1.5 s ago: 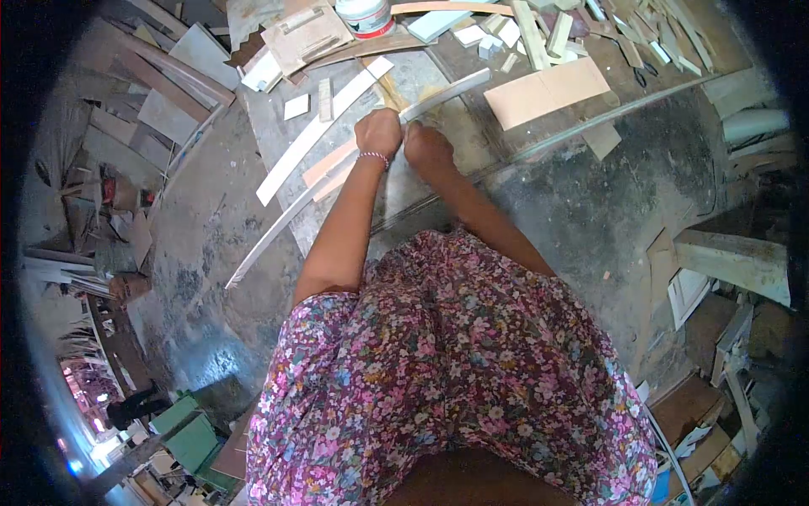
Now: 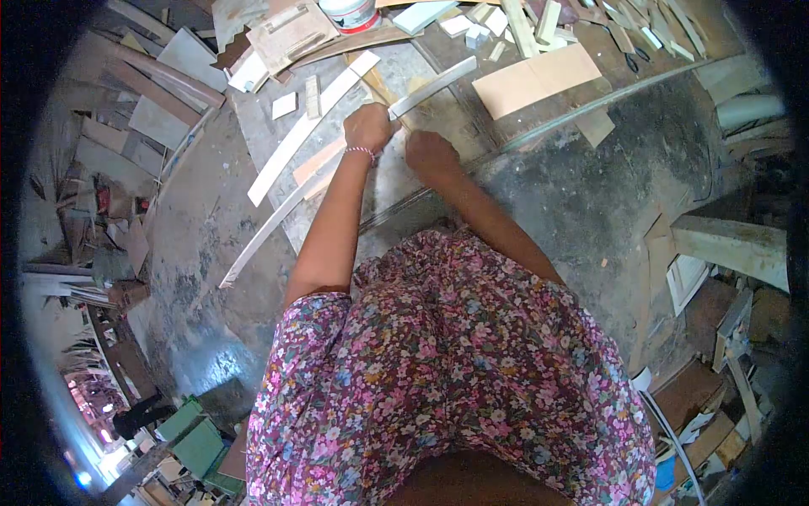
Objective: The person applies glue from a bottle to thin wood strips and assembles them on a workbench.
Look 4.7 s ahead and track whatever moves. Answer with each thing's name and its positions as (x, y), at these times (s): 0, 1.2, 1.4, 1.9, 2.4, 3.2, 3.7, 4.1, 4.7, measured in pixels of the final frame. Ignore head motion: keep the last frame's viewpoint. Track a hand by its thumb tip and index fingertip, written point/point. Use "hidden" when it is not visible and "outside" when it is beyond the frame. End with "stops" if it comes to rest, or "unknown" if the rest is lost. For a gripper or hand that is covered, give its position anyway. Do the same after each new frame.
thin hand saw: (398, 116) (389, 106) (390, 107) (383, 104) (390, 108) (384, 100) (385, 102) (394, 112) (394, 113)
right hand: (413, 146)/(418, 150) (406, 138)/(410, 138) (407, 136)/(411, 138) (398, 128)/(403, 133) (407, 135)/(412, 139) (401, 128)/(405, 134) (397, 130)/(402, 134) (406, 140)/(415, 142) (408, 143)/(415, 145)

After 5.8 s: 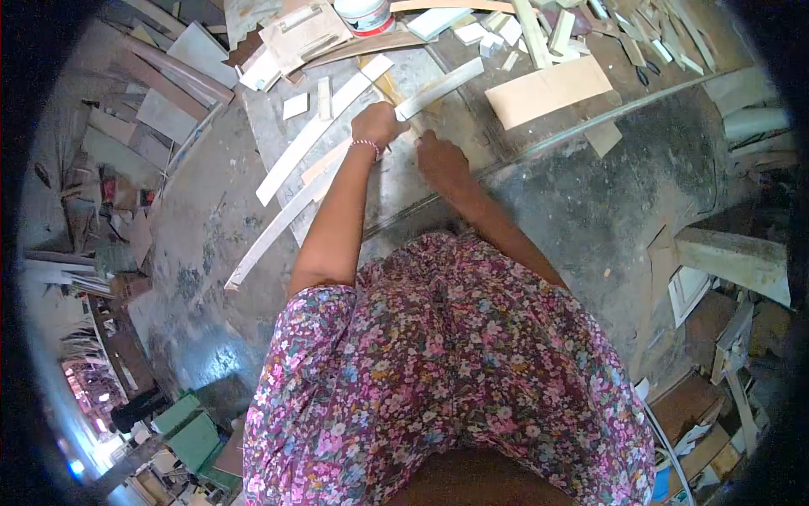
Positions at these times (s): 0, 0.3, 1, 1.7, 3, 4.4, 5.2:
thin hand saw: (407, 116) (410, 120) (404, 108) (401, 104) (412, 125) (402, 105) (388, 98)
right hand: (423, 147)/(430, 146) (430, 151)/(436, 150) (420, 142)/(427, 141) (413, 133)/(417, 137) (425, 152)/(430, 157) (419, 145)/(427, 144) (421, 142)/(430, 141)

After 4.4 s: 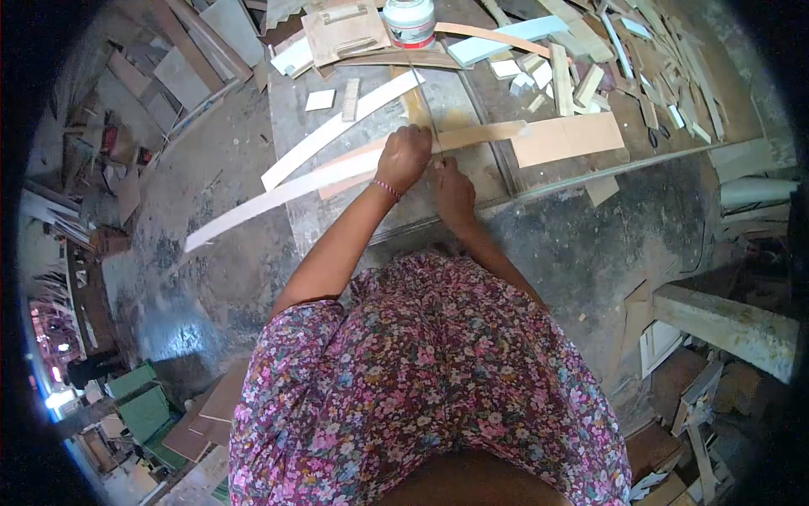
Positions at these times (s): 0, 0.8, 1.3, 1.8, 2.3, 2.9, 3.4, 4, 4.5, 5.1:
thin hand saw: (430, 124) (419, 114) (414, 109) (414, 110) (418, 127) (421, 122) (414, 108) (407, 103) (408, 110) (417, 122)
right hand: (438, 166)/(444, 166) (441, 163)/(449, 164) (436, 158)/(445, 158) (435, 155)/(445, 159) (436, 164)/(448, 170) (443, 161)/(450, 171) (432, 149)/(438, 156) (428, 143)/(440, 147) (426, 152)/(437, 161) (430, 161)/(438, 171)

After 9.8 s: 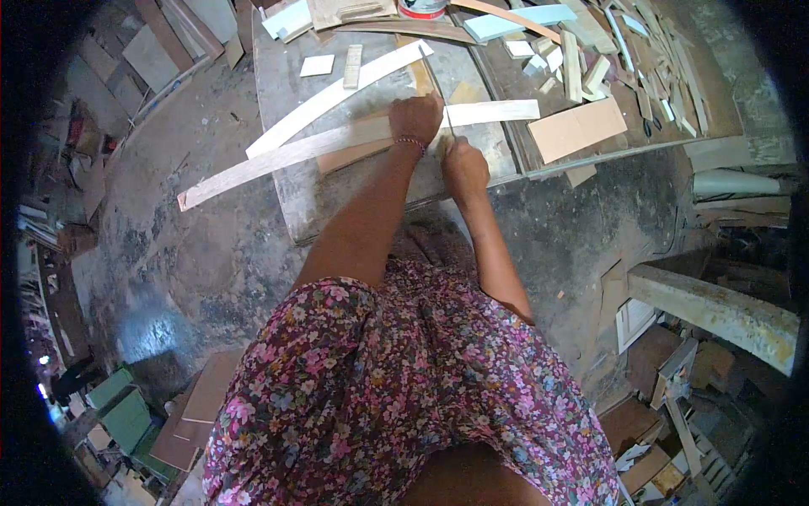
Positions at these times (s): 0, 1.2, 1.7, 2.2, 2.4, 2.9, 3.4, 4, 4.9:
thin hand saw: (441, 95) (444, 106) (444, 108) (443, 105) (435, 84) (438, 85) (439, 84) (443, 77) (445, 97)
left hand: (437, 97)/(425, 113) (435, 99)/(426, 117) (436, 100)/(424, 116) (435, 99)/(424, 115) (436, 98)/(425, 114) (436, 99)/(425, 116) (434, 124)/(429, 110) stops
right hand: (452, 139)/(458, 151) (456, 151)/(458, 161) (457, 153)/(459, 164) (456, 156)/(459, 165) (446, 127)/(451, 137) (448, 130)/(452, 142) (448, 130)/(453, 140) (449, 126)/(456, 137) (455, 148)/(461, 155)

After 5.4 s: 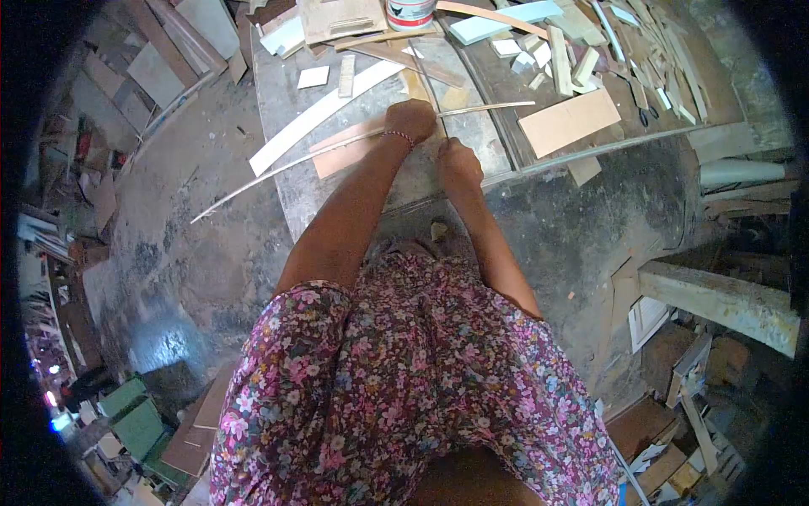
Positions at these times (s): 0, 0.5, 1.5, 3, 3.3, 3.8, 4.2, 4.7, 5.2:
right hand: (445, 145)/(449, 151) (449, 143)/(452, 151) (452, 157)/(462, 160) (440, 125)/(450, 135) (442, 135)/(452, 145) (441, 131)/(452, 140) (439, 133)/(451, 141) stops

